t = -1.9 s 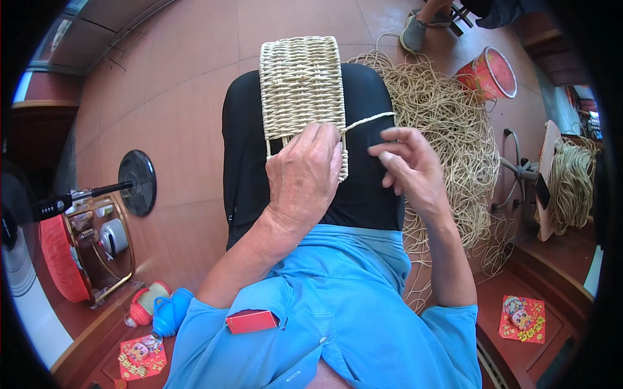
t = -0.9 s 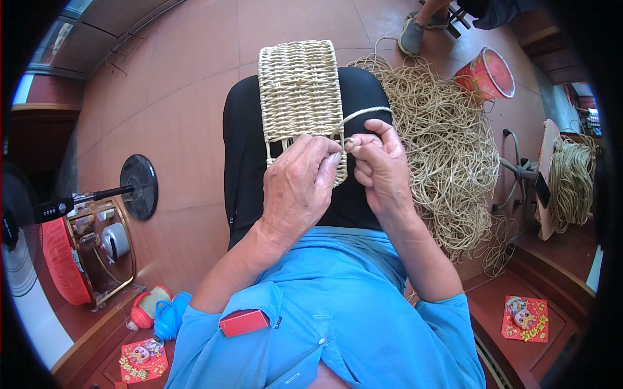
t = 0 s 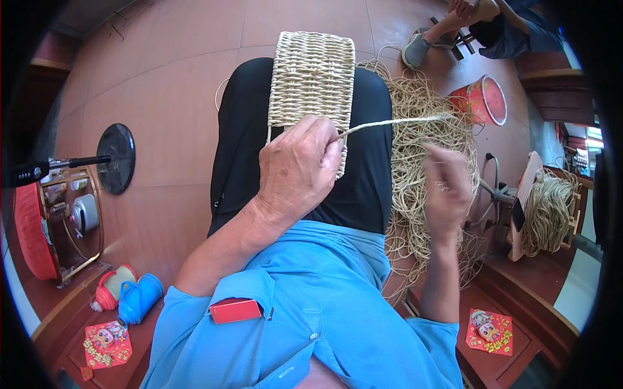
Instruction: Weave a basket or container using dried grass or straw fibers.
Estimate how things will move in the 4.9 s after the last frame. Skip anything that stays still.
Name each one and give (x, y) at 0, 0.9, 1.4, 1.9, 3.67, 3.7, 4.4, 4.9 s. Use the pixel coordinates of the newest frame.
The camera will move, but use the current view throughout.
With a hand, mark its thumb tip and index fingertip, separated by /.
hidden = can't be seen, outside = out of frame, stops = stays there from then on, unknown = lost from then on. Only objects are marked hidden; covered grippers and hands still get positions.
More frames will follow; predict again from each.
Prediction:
straw weaving strand: (391, 122) (367, 129) (363, 129) (323, 131) (359, 154) (360, 154) (268, 129) (249, 135)
left hand: (337, 143)/(329, 143) (313, 146)/(334, 110) (317, 146)/(331, 91) (273, 127)/(282, 113) (273, 136)/(272, 112) (273, 135)/(272, 111) (250, 132)/(250, 94) (213, 127)/(216, 114)
right hand: (431, 163)/(434, 148) (335, 161)/(333, 147) (335, 159)/(330, 149) (331, 167)/(317, 140) (284, 172)/(292, 144) (284, 172)/(292, 144) (293, 169)/(299, 149) (283, 154)/(284, 144)

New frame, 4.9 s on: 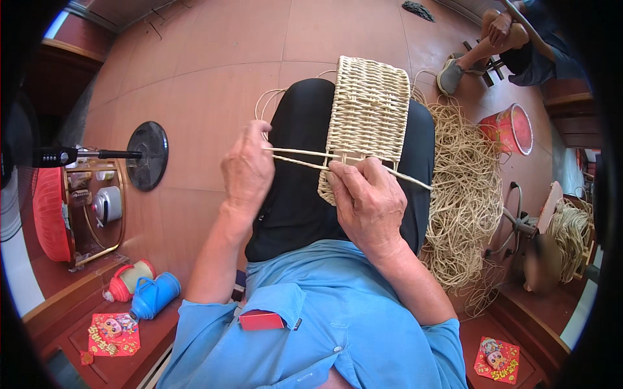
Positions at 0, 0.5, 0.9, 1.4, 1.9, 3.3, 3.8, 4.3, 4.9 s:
straw weaving strand: (297, 153) (216, 159) (285, 151) (283, 150) (285, 148) (294, 151) (450, 190) (395, 70) (341, 85)
left hand: (262, 141)/(266, 128) (174, 128)/(160, 129) (312, 167)/(315, 159) (320, 163)/(329, 161) (323, 163)/(329, 164) (319, 175)/(308, 149) (323, 169)/(323, 164) (319, 152)/(321, 152) (320, 159)/(336, 158)
right hand: (335, 177)/(337, 167) (328, 167)/(338, 177) (328, 168)/(339, 176) (335, 176)/(341, 176) (339, 176)/(340, 174) (329, 179)/(346, 183) (526, 208)/(514, 221) (518, 152)/(503, 137) (350, 172)/(343, 161)

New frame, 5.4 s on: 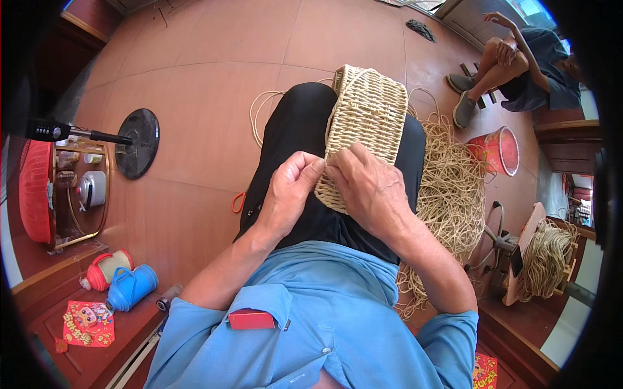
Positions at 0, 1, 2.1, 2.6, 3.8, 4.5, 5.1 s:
straw weaving strand: (343, 89) (431, 142) (406, 129) (394, 149) (406, 139) (390, 166) (421, 182)
left hand: (321, 161)/(325, 166) (347, 168)/(343, 171) (340, 197)/(344, 176) (333, 196)/(343, 168) (370, 201)/(375, 181) (362, 202)/(375, 177) (383, 194)/(390, 181)
right hand: (336, 171)/(344, 170) (426, 171)/(437, 150) (348, 184)/(356, 161) (364, 172)/(377, 168) (407, 165)/(412, 149) (384, 180)/(391, 150) (451, 188)/(455, 172)

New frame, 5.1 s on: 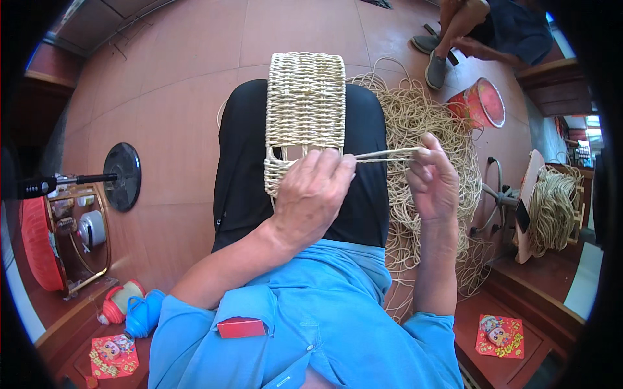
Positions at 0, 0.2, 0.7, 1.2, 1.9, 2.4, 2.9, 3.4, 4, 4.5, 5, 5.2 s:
straw weaving strand: (389, 154) (425, 160) (364, 136) (364, 139) (363, 135) (401, 121) (411, 133) (360, 120) (358, 117) (362, 129) (360, 136) (361, 145)
left hand: (345, 177)/(348, 161) (353, 170)/(355, 163) (329, 157)/(325, 158) (330, 162)/(330, 157) (326, 161)/(331, 155) (342, 167)/(343, 156) (338, 153)/(330, 151) (320, 152)/(314, 146) (312, 155)/(323, 130) (309, 167)/(330, 117) (314, 160)/(319, 110) (310, 162)/(307, 119)
right hand: (423, 154)/(425, 136) (471, 162)/(478, 153) (412, 172)/(410, 157) (347, 157)/(342, 131) (346, 158)/(339, 135) (436, 137)/(427, 120) (507, 148)/(509, 133) (336, 170)/(335, 150) (325, 178)/(328, 156) (331, 179)/(330, 156) (329, 184)/(325, 162) (328, 184)/(330, 159)

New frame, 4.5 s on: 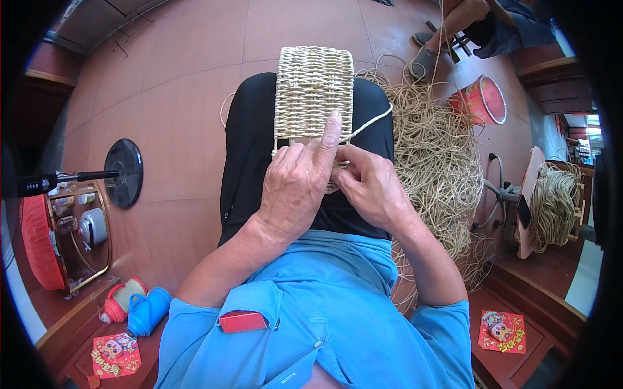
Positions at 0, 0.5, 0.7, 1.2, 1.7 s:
straw weaving strand: (370, 123) (368, 129) (369, 137) (344, 142) (295, 101)
left hand: (317, 159)/(340, 109) (322, 153)/(328, 103) (318, 154)/(317, 111) (295, 143)/(305, 127) (235, 9)/(249, 5)
right hand: (339, 171)/(338, 149) (338, 176)/(332, 155) (336, 176)/(338, 152) (332, 176)/(324, 149) (308, 188)/(309, 149)

